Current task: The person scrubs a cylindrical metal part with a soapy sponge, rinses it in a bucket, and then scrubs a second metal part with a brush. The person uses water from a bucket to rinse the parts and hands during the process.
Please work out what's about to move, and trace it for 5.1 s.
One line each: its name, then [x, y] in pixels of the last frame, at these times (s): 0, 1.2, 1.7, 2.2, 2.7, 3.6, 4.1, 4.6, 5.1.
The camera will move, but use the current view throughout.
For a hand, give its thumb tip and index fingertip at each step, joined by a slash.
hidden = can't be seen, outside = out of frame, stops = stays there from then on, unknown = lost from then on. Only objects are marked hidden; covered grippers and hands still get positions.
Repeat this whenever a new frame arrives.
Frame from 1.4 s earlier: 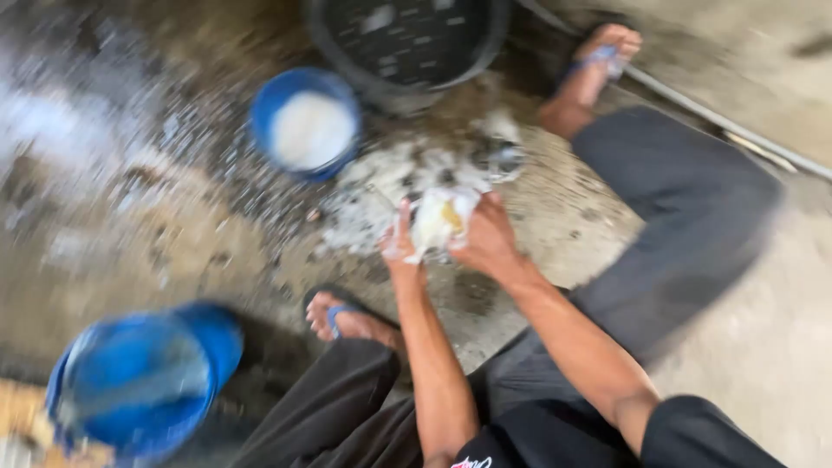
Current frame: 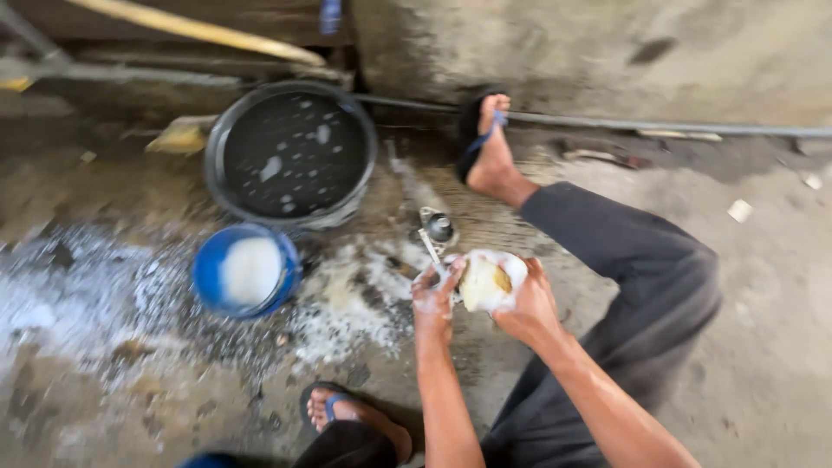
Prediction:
cylindrical metal part with shaft: [445, 277] [358, 302] [357, 308] [368, 296] [362, 310] [365, 312] [354, 314] [357, 306] [350, 312]
yellow sponge: [489, 279] [379, 292] [391, 295] [399, 283] [399, 303] [397, 288] [385, 313] [378, 313] [374, 306]
left hand: [468, 263]/[459, 260] [347, 292]/[356, 278] [344, 295]/[359, 280] [343, 297]/[357, 277] [340, 303]/[352, 286] [328, 301]/[350, 283] [335, 311]/[352, 288] [336, 304]/[352, 287] [333, 305]/[339, 293]
right hand: [499, 301]/[500, 264] [375, 302]/[374, 285] [418, 311]/[413, 296] [397, 302]/[384, 276] [431, 314]/[419, 297] [417, 293]/[416, 282] [409, 322]/[408, 316] [370, 329]/[356, 308] [386, 325]/[357, 294]

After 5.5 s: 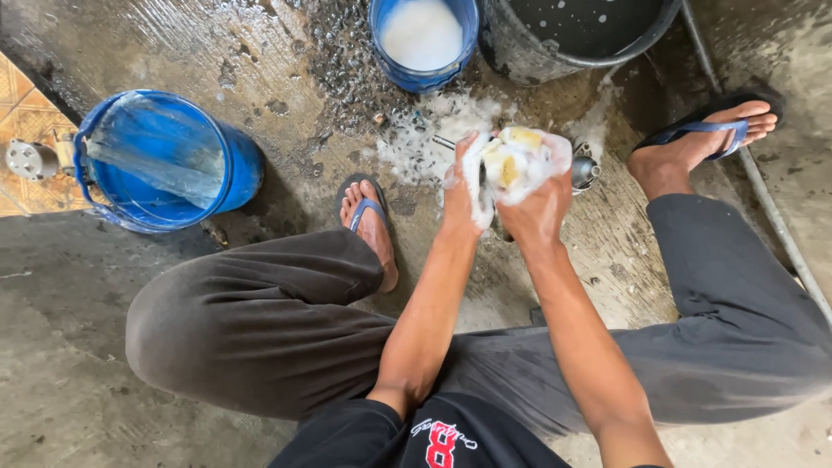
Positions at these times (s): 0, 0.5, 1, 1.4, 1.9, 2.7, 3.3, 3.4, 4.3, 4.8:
cylindrical metal part with shaft: [484, 159] [471, 157] [473, 162] [473, 160] [483, 157] [483, 160] [489, 162] [490, 159] [505, 164] [508, 158]
yellow sponge: [520, 162] [498, 167] [495, 189] [493, 181] [534, 192] [506, 208] [528, 174] [530, 174] [545, 175] [520, 226]
left hand: [495, 160]/[488, 137] [468, 148]/[475, 146] [469, 148]/[478, 142] [474, 146]/[485, 138] [464, 137]/[488, 130] [465, 141]/[487, 136] [481, 145]/[492, 144] [487, 149]/[495, 145] [514, 166]/[506, 143] [509, 152]/[519, 139]
right hand: [487, 173]/[505, 152] [492, 189]/[502, 144] [495, 229]/[512, 226] [487, 220]/[503, 216] [515, 193]/[528, 163] [491, 223]/[507, 208] [513, 184]/[541, 149] [513, 190]/[539, 158] [538, 200]/[552, 153] [515, 216]/[521, 202]

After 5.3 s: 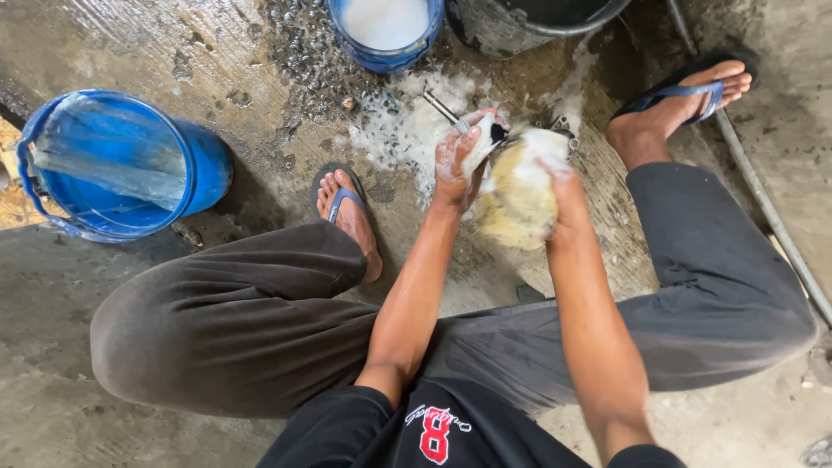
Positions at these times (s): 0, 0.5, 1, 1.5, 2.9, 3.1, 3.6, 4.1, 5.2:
cylindrical metal part with shaft: [484, 138] [469, 146] [461, 141] [467, 144] [488, 152] [487, 144] [481, 138] [479, 149] [478, 146]
yellow sponge: [520, 192] [514, 145] [505, 132] [516, 145] [527, 191] [517, 188] [512, 194] [515, 156] [516, 151]
left hand: [478, 124]/[487, 109] [447, 124]/[470, 124] [442, 124]/[462, 125] [447, 126]/[463, 130] [478, 150]/[476, 136] [474, 148]/[475, 130] [485, 130]/[485, 128] [465, 133]/[483, 139] [452, 126]/[478, 122]
right hand: [527, 154]/[526, 144] [507, 154]/[511, 137] [509, 151]/[524, 145] [516, 170]/[518, 136] [539, 153]/[544, 144] [525, 160]/[532, 146] [499, 179]/[509, 162] [489, 157]/[507, 139] [508, 157]/[517, 129]

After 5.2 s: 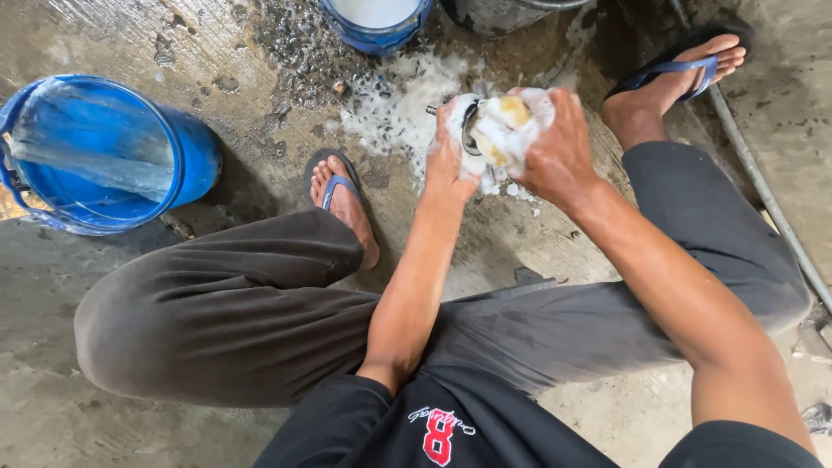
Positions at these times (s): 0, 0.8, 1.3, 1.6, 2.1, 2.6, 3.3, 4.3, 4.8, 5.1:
cylindrical metal part with shaft: [472, 126] [465, 120] [473, 119] [473, 125] [473, 120] [477, 124] [425, 109] [457, 76] [472, 84] [469, 82]
yellow sponge: [510, 130] [511, 143] [505, 172] [484, 177] [488, 174] [499, 182] [429, 119] stops
left hand: [445, 105]/[471, 102] [447, 105]/[470, 105] [451, 107]/[465, 107] [480, 114]/[481, 106] [487, 111]/[481, 102] [477, 132]/[476, 112] [391, 90]/[426, 80] [428, 57]/[456, 50] [445, 66]/[475, 54] [441, 65]/[472, 52]
right hand: [503, 136]/[511, 107] [503, 161]/[519, 118] [511, 158]/[513, 138] [503, 142]/[500, 131] [498, 142]/[500, 129] [499, 165]/[503, 143] outside [518, 96]/[530, 105] [526, 120]/[539, 111] [511, 112]/[527, 105]

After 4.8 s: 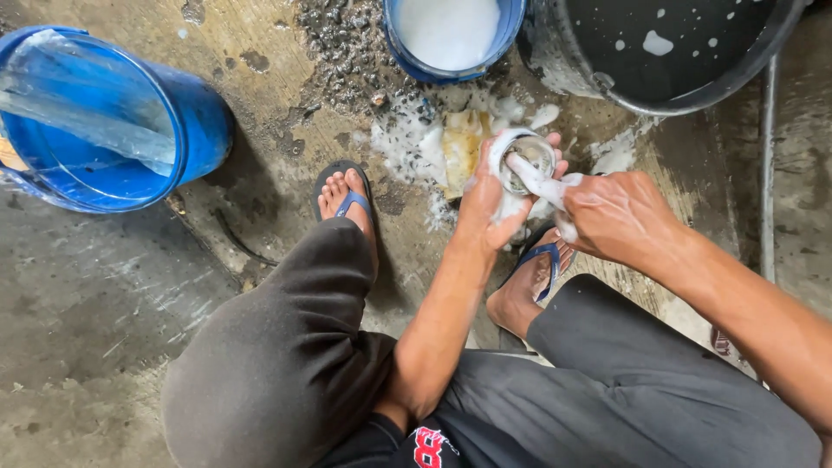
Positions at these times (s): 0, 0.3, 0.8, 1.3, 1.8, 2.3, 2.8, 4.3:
cylindrical metal part with shaft: [524, 162] [521, 161] [532, 157] [541, 165] [549, 172] [548, 170] [553, 173] [519, 152]
left hand: [501, 133]/[538, 134] [497, 131]/[535, 131] [502, 128]/[540, 123] [516, 137]/[530, 132] [524, 139]/[545, 135] [524, 136]/[549, 130] [516, 137]/[542, 134] [502, 120]/[539, 124]
right hand: [568, 222]/[585, 217] [556, 214]/[574, 209] [593, 123]/[593, 119] [528, 162]/[537, 130] [562, 187]/[540, 136] [562, 178]/[544, 132] [553, 185]/[531, 139] [644, 54]/[615, 53]

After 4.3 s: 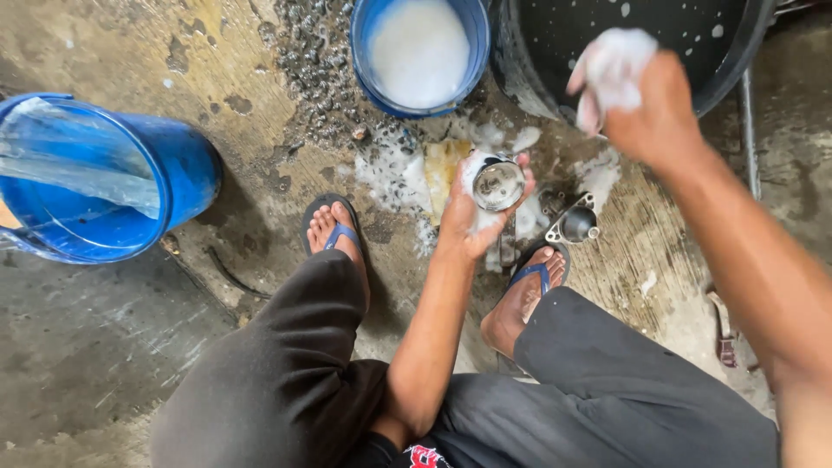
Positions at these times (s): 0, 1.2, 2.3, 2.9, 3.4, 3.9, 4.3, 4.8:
cylindrical metal part with shaft: [495, 182] [498, 171] [510, 186] [515, 173] [511, 166] [473, 168] [492, 163] [478, 164]
left hand: [476, 153]/[513, 155] [463, 128]/[497, 163] [508, 136]/[529, 167] [482, 125]/[520, 165] [508, 131]/[510, 135] [462, 144]/[469, 143] [487, 133]/[496, 130] [468, 139]/[473, 140]
right hand: [603, 89]/[575, 89] [609, 34]/[619, 48] [599, 64]/[578, 82] [627, 44]/[619, 53] [546, 152]/[514, 161] [611, 54]/[617, 58] [534, 139]/[503, 156] [619, 44]/[623, 50]

